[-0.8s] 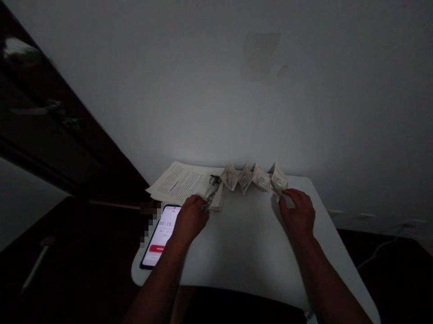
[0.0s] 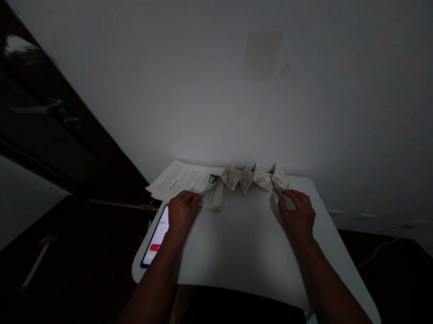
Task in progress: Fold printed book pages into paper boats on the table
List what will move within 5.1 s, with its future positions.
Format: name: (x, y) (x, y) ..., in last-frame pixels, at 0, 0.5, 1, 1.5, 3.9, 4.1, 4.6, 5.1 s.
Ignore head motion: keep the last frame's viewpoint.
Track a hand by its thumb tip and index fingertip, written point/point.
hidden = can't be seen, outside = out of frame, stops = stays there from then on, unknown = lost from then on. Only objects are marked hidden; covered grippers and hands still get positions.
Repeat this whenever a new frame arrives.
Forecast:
printed book page with photo and bold heading: (187, 181) (201, 192) (228, 222) (226, 224) (255, 253) stops
printed book page with text and small diagram: hidden hidden hidden hidden hidden (239, 203) (179, 186) (191, 183)
left hand: (197, 196)/(199, 198) (217, 223)/(221, 221) (265, 263)/(258, 252) (267, 253)/(257, 247) (224, 236)/(219, 227) (211, 227)/(213, 219) (160, 200)/(159, 193) (174, 191)/(175, 190)
right hand: (282, 198)/(282, 193) (251, 225)/(249, 220) (270, 240)/(260, 235) (268, 240)/(261, 235) unknown

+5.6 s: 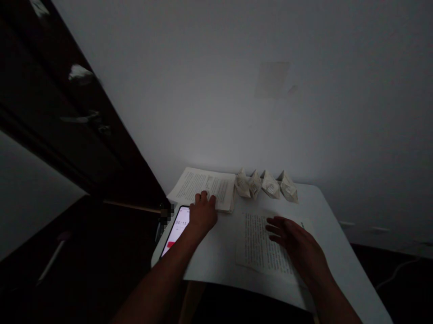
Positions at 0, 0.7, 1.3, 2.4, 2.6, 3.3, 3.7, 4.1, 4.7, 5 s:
printed book page with photo and bold heading: (269, 246) (269, 246) (269, 246) (287, 244) (287, 246) (279, 248) (275, 243) (272, 242) stops
left hand: (212, 210)/(213, 199) (213, 202)/(217, 197) (243, 234)/(245, 217) (247, 251)/(256, 245) (245, 242)/(255, 238) (248, 239)/(255, 232) (248, 237)/(252, 226) (248, 252)/(252, 230) (241, 238)/(252, 233) (236, 244)/(252, 232)
right hand: (287, 222)/(277, 220) (292, 223)/(281, 223) (301, 233)/(294, 229) (318, 235)/(315, 229) (302, 241)/(303, 228) (302, 255)/(298, 248) (289, 245)/(283, 235) (288, 243)/(282, 234) (291, 240)/(283, 234) (293, 239)/(284, 233)

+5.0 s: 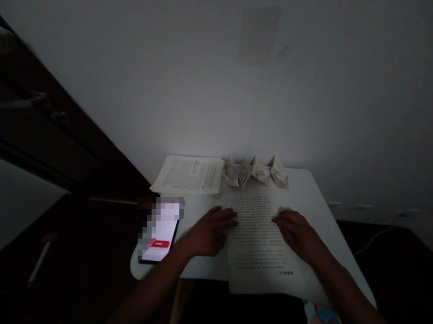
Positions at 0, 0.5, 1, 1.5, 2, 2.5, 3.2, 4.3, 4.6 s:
printed book page with photo and bold heading: (256, 237) (258, 236) (261, 238) (266, 224) (271, 217) (261, 237) (259, 234) (255, 231) (254, 233)
left hand: (222, 238)/(239, 224) (234, 234)/(240, 224) (228, 219)/(234, 215) (247, 255)/(257, 252) (227, 208)/(232, 208) (238, 208)/(241, 206) (244, 218)/(245, 212) (238, 208)/(234, 221) (236, 206)/(236, 216)
right hand: (282, 227)/(272, 222) (282, 228)/(272, 221) (287, 226)/(283, 214) (287, 221)/(269, 210) (287, 207)/(269, 206) (267, 210)/(260, 205) (269, 204)/(257, 204) (269, 208)/(262, 206) (269, 210)/(260, 209)

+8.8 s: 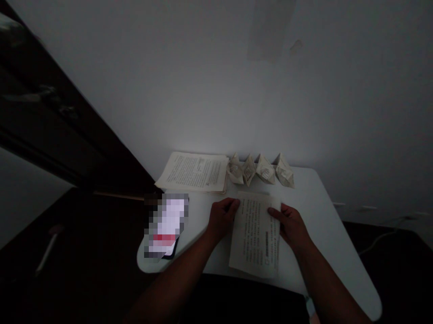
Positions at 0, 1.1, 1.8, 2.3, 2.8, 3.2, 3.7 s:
left hand: (239, 202)/(241, 207) (239, 201)/(241, 209) (239, 202)/(239, 210) (236, 199)/(235, 209) (236, 199)/(236, 208) (237, 202)/(234, 209) (237, 203)/(232, 208)
right hand: (270, 211)/(266, 206) (269, 211)/(265, 206) (272, 211)/(267, 206) (273, 211)/(271, 215) (271, 211)/(270, 215) (275, 208)/(274, 204) (272, 212)/(269, 208)

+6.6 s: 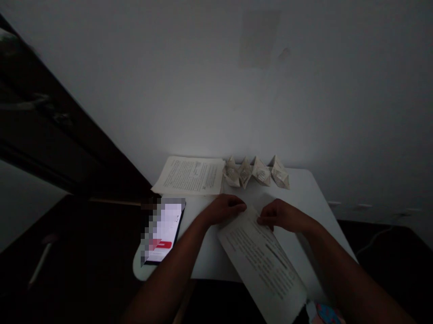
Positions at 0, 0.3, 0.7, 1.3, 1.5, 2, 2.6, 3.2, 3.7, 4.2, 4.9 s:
printed book page with photo and bold heading: (260, 257) (251, 247) (252, 243) (251, 236) (251, 234) (255, 227) (254, 231) (250, 236) (250, 237) (250, 238) (249, 228)
left hand: (244, 207)/(245, 210) (243, 201)/(241, 209) (240, 198)/(238, 206) (237, 195)/(234, 204) (237, 195)/(235, 203) (239, 206)/(237, 199) (248, 222)/(252, 214) (247, 222)/(250, 210) (248, 223)/(253, 210) (246, 223)/(249, 211) (242, 221)/(240, 207)
right hand: (259, 221)/(266, 230) (247, 212)/(253, 218) (251, 214)/(255, 218) (277, 223)/(281, 228) (283, 222)/(287, 229) (273, 207)/(274, 202) (259, 225)/(255, 211) (252, 221)/(247, 211) (250, 218)/(246, 209) (252, 220)/(246, 211) (250, 220)/(261, 213)

